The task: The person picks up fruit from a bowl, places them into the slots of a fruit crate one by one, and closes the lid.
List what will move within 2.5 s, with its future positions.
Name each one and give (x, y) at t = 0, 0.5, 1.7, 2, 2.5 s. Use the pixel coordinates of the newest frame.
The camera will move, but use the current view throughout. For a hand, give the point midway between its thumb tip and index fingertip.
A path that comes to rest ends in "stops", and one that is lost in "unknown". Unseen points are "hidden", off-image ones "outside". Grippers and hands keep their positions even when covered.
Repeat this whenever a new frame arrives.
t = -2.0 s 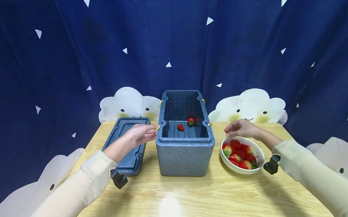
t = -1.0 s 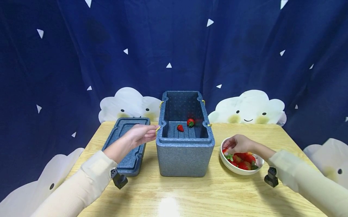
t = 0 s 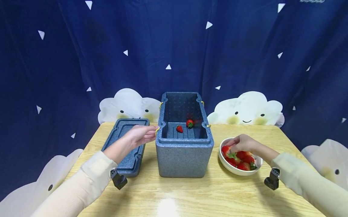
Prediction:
strawberry with large green leaves: (227, 151) (228, 142) (221, 114) (217, 109) (210, 102)
right hand: (229, 150) (230, 140) (224, 112) (220, 107) (212, 101)

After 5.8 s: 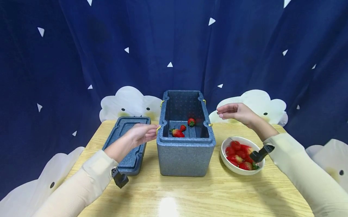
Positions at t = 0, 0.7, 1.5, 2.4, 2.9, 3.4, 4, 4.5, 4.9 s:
long strawberry with yellow base: (237, 159) (237, 159) (235, 158) (233, 139) (232, 129) (227, 121) (220, 110) (215, 102) (210, 99)
right hand: (220, 114) (235, 151) (236, 159) (239, 139) (237, 129) (232, 120) (225, 109) (220, 102) (215, 98)

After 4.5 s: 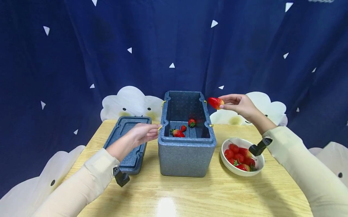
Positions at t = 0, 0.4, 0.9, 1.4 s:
long strawberry with yellow base: (216, 103) (211, 99) (203, 93) (194, 88)
right hand: (221, 103) (216, 99) (208, 92) (199, 87)

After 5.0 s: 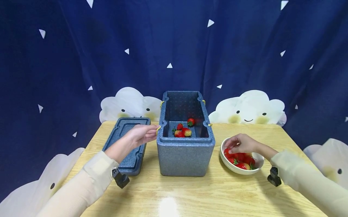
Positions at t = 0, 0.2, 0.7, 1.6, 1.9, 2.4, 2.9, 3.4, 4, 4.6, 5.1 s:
round red fruit with thin stem: (228, 153) (228, 153) (229, 155) (231, 151) (232, 149) (231, 143) (226, 136) (224, 127) (219, 116) (212, 103) (206, 96)
right hand: (229, 151) (229, 155) (229, 156) (231, 151) (233, 149) (231, 144) (228, 136) (226, 127) (221, 115) (215, 102) (208, 95)

